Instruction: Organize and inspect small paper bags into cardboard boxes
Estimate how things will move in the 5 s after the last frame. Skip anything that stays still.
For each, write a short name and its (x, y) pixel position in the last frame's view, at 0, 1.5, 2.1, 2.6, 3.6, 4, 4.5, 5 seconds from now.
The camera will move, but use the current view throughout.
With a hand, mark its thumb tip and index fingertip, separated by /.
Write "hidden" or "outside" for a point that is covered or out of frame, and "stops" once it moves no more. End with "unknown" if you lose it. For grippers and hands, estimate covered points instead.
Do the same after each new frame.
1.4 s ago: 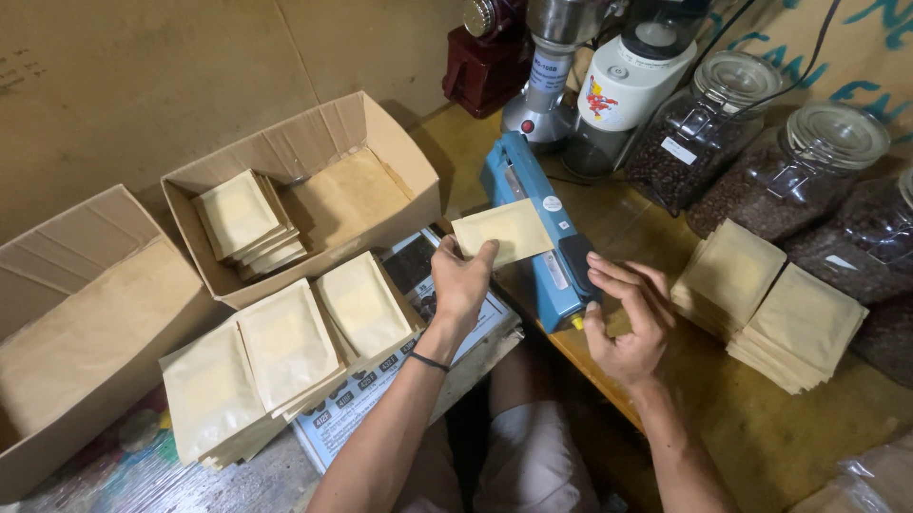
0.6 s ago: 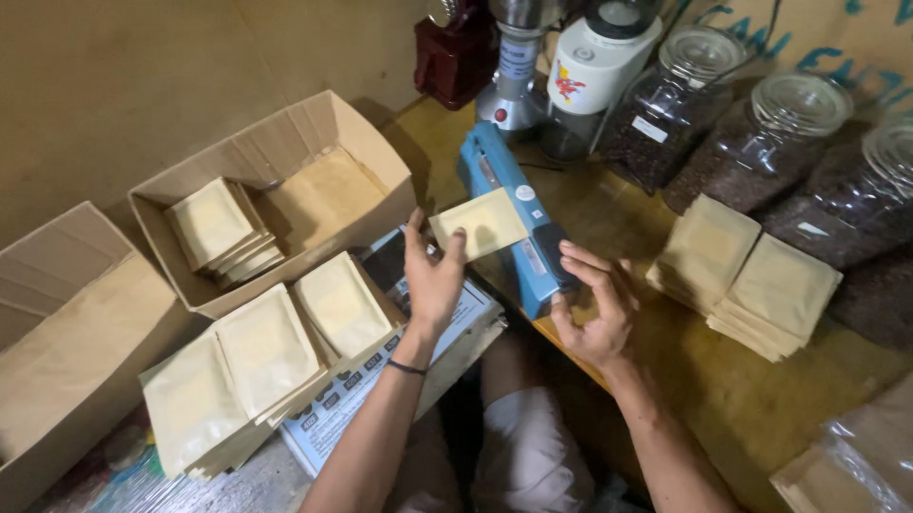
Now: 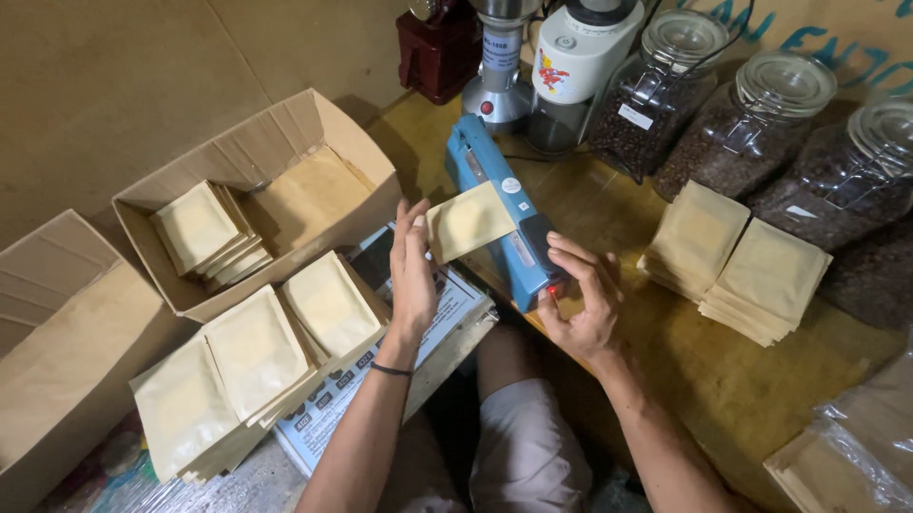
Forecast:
small tan paper bag: (469, 221) (470, 220) (470, 218) (472, 221) (474, 225) (525, 273) (535, 282) (529, 272)
left hand: (416, 222)/(425, 206) (472, 246)/(450, 217) (473, 246)/(451, 218) (445, 226)/(449, 209) (461, 244)/(407, 196) (504, 291)/(485, 224) (521, 289)/(518, 258) (522, 279)/(514, 255)
right hand: (543, 287)/(549, 253) (545, 275)/(540, 247) (546, 278)/(541, 247) (537, 296)/(544, 251) (554, 265)/(586, 196) (570, 269)/(568, 268) (593, 276)/(584, 285) (560, 312)/(565, 322)

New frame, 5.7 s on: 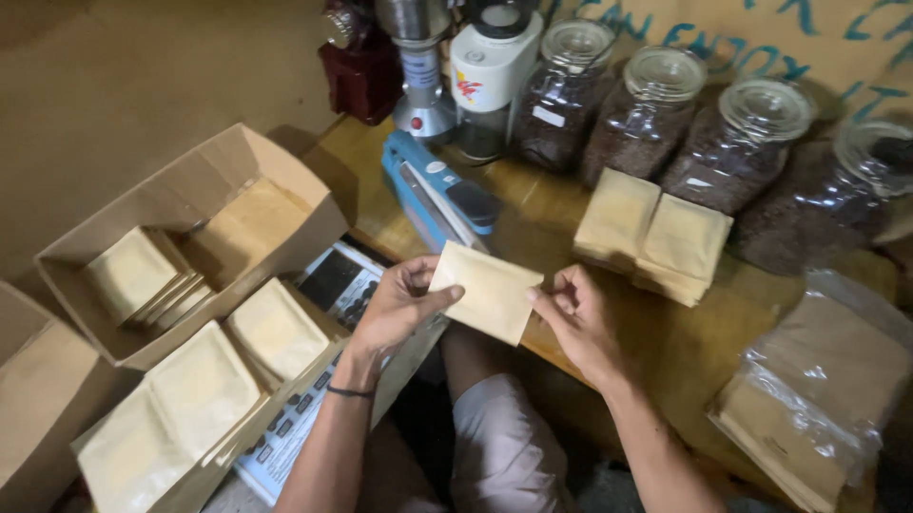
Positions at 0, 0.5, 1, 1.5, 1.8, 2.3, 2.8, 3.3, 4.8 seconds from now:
small tan paper bag: (485, 291) (553, 286) (657, 238) stops
small tan paper bag: (131, 274) (131, 274) (131, 274) (131, 274) (131, 274) (131, 274) (131, 274) (131, 274) (175, 264)
left hand: (473, 293)/(466, 265) (529, 266)/(522, 248) (678, 277)/(678, 249) (661, 274)/(674, 242) (645, 283)/(653, 255) (341, 293)/(279, 250) (284, 321)/(242, 280) (132, 329)/(135, 325) (91, 281)/(83, 295)
right hand: (535, 292)/(549, 296) (626, 294)/(637, 283) (714, 246)/(724, 245) (686, 246)/(699, 226) (696, 247)/(708, 230) (466, 320)/(482, 335) (308, 315)/(295, 310) (154, 250)/(133, 247) (122, 230)/(139, 230)

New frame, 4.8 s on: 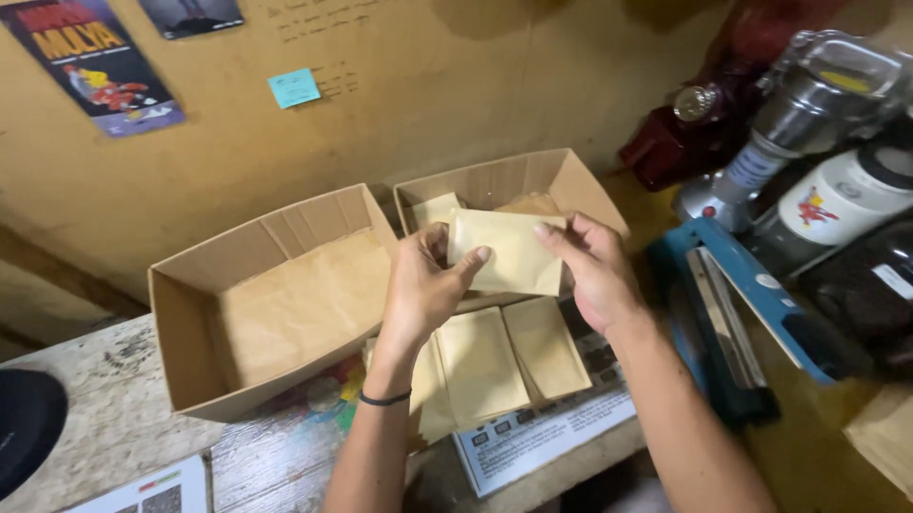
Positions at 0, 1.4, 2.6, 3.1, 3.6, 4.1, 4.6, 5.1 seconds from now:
small tan paper bag: (506, 252) (640, 327) (677, 353) (680, 381) (677, 343) (675, 315) stops
left hand: (492, 250)/(474, 255) (657, 352)/(649, 341) (693, 355)/(662, 341) (698, 377)/(664, 347) (689, 339)/(656, 327) (685, 313)/(646, 302) stops
right hand: (531, 222)/(529, 223) (717, 361)/(705, 365) (779, 373)/(750, 379) (777, 363)/(762, 371) (799, 396)/(781, 416) outside (834, 411)/(843, 395) (832, 417)/(838, 401)

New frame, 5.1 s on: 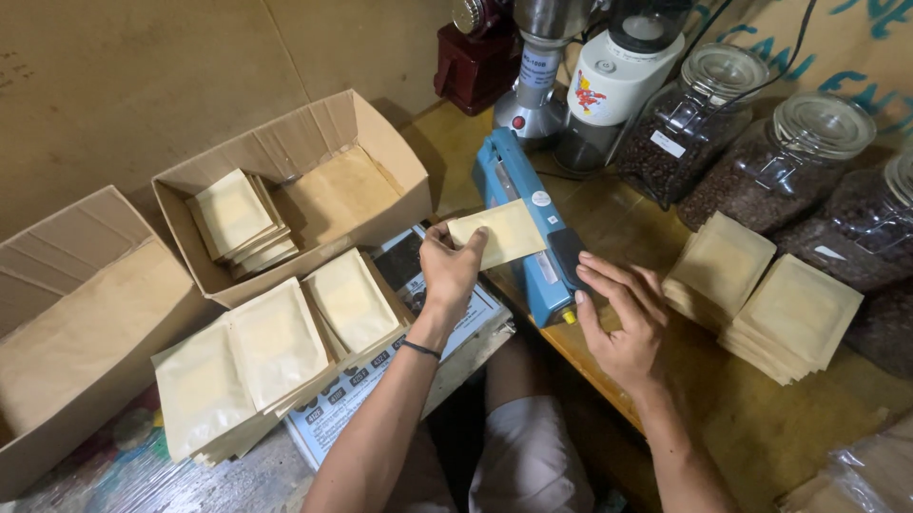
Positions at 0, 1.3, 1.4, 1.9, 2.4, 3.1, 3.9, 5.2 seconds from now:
small tan paper bag: (496, 234) (507, 232) (506, 232) (506, 232) (507, 232) (505, 232) (506, 232) (567, 297)
left hand: (482, 228)/(456, 225) (505, 251)/(490, 224) (506, 253)/(490, 224) (497, 250)/(485, 222) (494, 250)/(484, 225) (495, 252)/(487, 226) (490, 233)/(479, 211) (553, 304)/(555, 276)
right hand: (579, 287)/(575, 270) (591, 306)/(581, 273) (593, 308)/(582, 273) (596, 304)/(584, 267) (599, 250)/(590, 253) (571, 262)/(608, 210) (574, 264)/(600, 212) (605, 296)/(605, 301)

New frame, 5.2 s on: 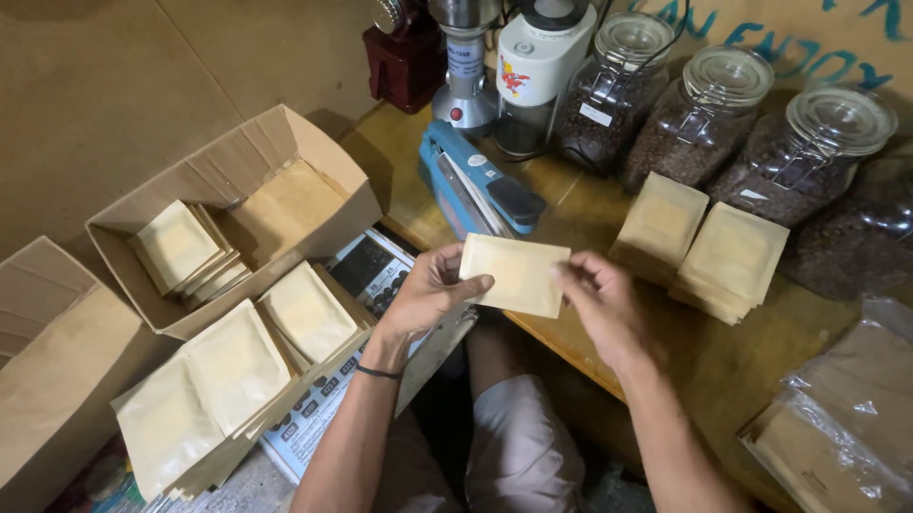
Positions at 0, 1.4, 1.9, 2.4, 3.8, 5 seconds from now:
small tan paper bag: (514, 275) (686, 266) (743, 242) stops
small tan paper bag: (174, 245) (174, 245) (174, 245) (174, 245) (174, 245) (151, 218)
left hand: (501, 284)/(500, 257) (595, 261)/(602, 270) (730, 280)/(731, 256) (715, 289)/(713, 273) (242, 296)/(245, 303) (75, 267)/outside
right hand: (550, 268)/(552, 273) (755, 290)/(765, 288) (748, 281)/(779, 256) (759, 279)/(780, 263) (243, 263)/(215, 251) (124, 205)/(146, 187)

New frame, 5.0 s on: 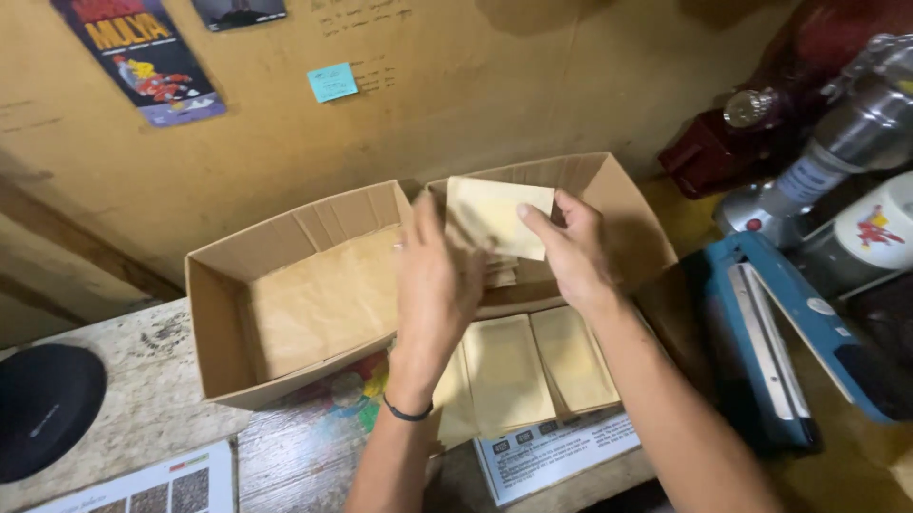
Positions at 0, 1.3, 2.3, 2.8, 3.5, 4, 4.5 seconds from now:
small tan paper bag: (499, 217) (690, 350) (738, 382) (743, 369) (742, 375) (736, 345) (724, 342)
blue heat sealer: (789, 332) (789, 332) (789, 332) (789, 332) (789, 332) (789, 332) (782, 350)
left hand: (478, 249)/(433, 191) (718, 368)/(691, 354) (758, 390)/(733, 375) (741, 390)/(730, 375) (742, 376)/(700, 351) (752, 354)/(703, 319) (741, 352)/(695, 315)
right hand: (518, 210)/(527, 197) (777, 385)/(757, 406) (813, 411)/(793, 424) (813, 418)/(793, 425) (791, 407)/(781, 419) outside (885, 466)/(900, 444)

